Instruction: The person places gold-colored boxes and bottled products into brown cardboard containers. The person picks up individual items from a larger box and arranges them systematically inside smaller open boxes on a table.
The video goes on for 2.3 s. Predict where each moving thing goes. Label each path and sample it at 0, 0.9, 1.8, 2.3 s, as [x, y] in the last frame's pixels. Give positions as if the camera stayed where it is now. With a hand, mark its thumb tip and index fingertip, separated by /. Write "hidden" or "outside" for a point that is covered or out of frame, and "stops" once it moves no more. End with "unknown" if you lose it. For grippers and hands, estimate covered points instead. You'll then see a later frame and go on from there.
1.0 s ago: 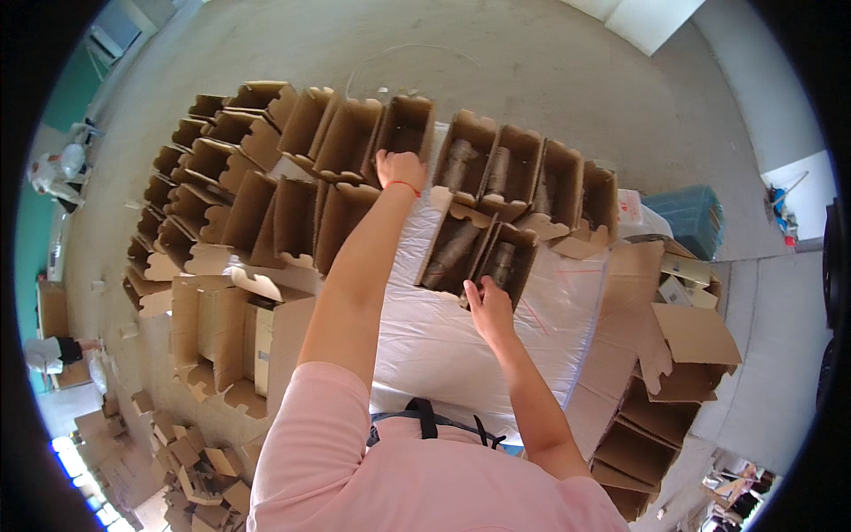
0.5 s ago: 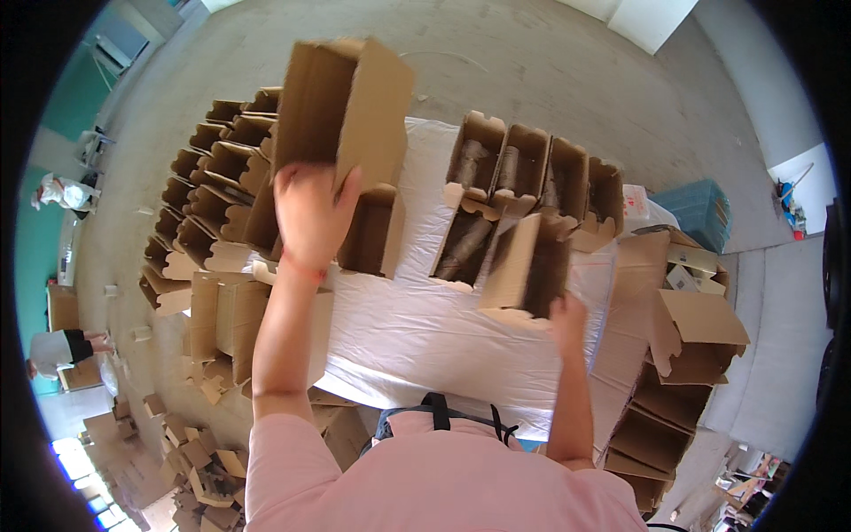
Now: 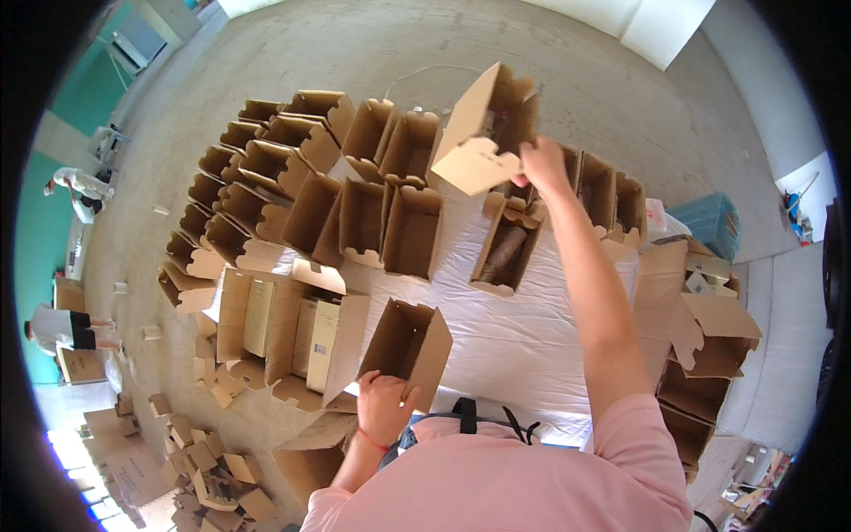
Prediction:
empty small brown cardboard box: [406, 348] [401, 317] stops
small cardboard box with wrapped bottle: [489, 128] [461, 170] stops
small cardboard box with wrapped bottle: [507, 247] [507, 255] [470, 253] [470, 253]
left hand: [415, 392]/[404, 399] [401, 360]/[384, 340] [259, 335]/[255, 339] [267, 340]/[241, 327]
right hand: [527, 147]/[526, 158] [520, 276]/[534, 247] [481, 313]/[489, 293] [476, 274]/[492, 262]

